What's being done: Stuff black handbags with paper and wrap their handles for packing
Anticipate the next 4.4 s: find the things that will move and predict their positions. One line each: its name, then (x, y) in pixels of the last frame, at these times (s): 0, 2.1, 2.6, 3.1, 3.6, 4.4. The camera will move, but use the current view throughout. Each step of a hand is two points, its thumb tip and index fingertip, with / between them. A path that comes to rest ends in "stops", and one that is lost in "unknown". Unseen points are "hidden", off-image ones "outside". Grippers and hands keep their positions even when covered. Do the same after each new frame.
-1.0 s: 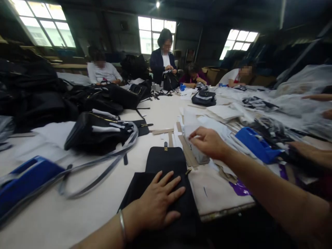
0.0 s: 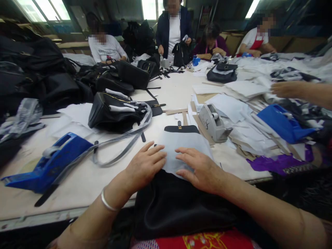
black handbag with gold buckle flap: (181, 188) (181, 188) (181, 188) (181, 188) (181, 188) (182, 179)
thin white tissue sheet: (179, 150) (186, 166) stops
left hand: (161, 163)/(167, 163) (190, 172)/(195, 153) (190, 174)/(194, 153) (186, 173)/(191, 154) stops

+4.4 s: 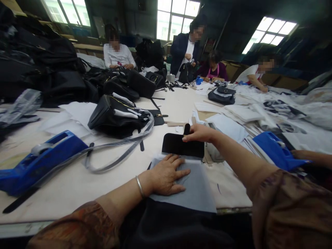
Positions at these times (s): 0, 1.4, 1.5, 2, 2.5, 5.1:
black handbag with gold buckle flap: (179, 197) (178, 209) (179, 210) (181, 207) (177, 221) (211, 97)
thin white tissue sheet: (183, 184) (173, 193) (173, 193) (166, 190) (170, 198) hidden
left hand: (185, 191)/(191, 171) (155, 189)/(152, 166) (155, 189)/(152, 166) (162, 179)/(154, 176) (166, 201)/(165, 196) (162, 113)/(160, 110)
right hand: (182, 141)/(184, 142) (172, 182)/(179, 192) (171, 185)/(177, 193) (182, 198)/(172, 191) (215, 215)/(207, 214) unknown

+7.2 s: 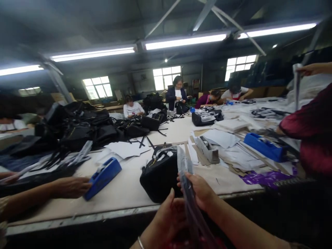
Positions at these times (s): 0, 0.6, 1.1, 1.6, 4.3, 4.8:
black handbag with plastic-wrapped straps: (162, 174) (159, 173) (156, 164) (167, 172) (169, 151) (173, 181)
left hand: (176, 188)/(190, 201) (187, 194)/(186, 188) (183, 161)/(183, 166) (117, 149)/(117, 148) (148, 148)/(153, 148) (152, 180)/(153, 181)
right hand: (182, 169)/(179, 174) (179, 171)/(182, 168) (180, 157)/(176, 156) (200, 160)/(204, 163) (184, 149)/(184, 144) (196, 185)/(193, 177)

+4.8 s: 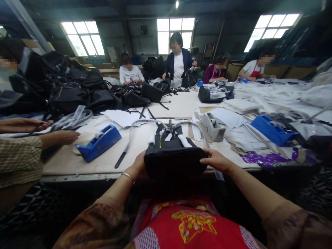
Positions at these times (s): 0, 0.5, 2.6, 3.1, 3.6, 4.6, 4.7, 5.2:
black handbag with plastic-wrapped straps: (174, 154) (175, 155) (173, 135) (173, 135) (173, 135) (172, 159) (175, 159) (181, 160)
white foam sheet: hidden hidden (238, 102) (238, 102) (200, 97) (173, 125) (170, 128) (176, 146)
left hand: (155, 151)/(155, 152) (175, 178)/(182, 160) unknown
right hand: (201, 160)/(197, 153) (191, 169)/(186, 163) (220, 109)/(217, 108) (207, 105)/(205, 105) (227, 82)/(220, 82) (197, 153)/(195, 152) (201, 159)/(200, 156) (195, 145)/(191, 143)

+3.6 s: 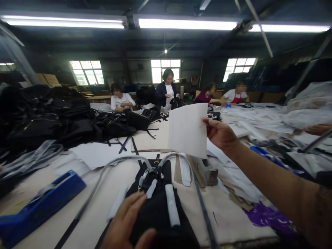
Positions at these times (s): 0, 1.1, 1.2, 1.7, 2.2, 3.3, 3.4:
black handbag with plastic-wrapped straps: (156, 211) outside outside outside outside outside outside
white foam sheet: (188, 129) (154, 170) (149, 176) (156, 208) (155, 207) (159, 205) (159, 205)
right hand: (209, 122)/(203, 121) (180, 243)/(178, 234) outside (179, 218)/(172, 214) outside/(122, 231) unknown

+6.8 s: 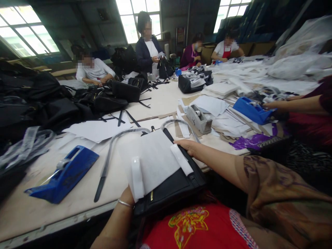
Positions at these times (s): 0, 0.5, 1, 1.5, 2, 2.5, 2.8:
black handbag with plastic-wrapped straps: hidden (163, 175) (166, 173) (171, 177) stops
white foam sheet: hidden (153, 158) (156, 159) (167, 166) stops

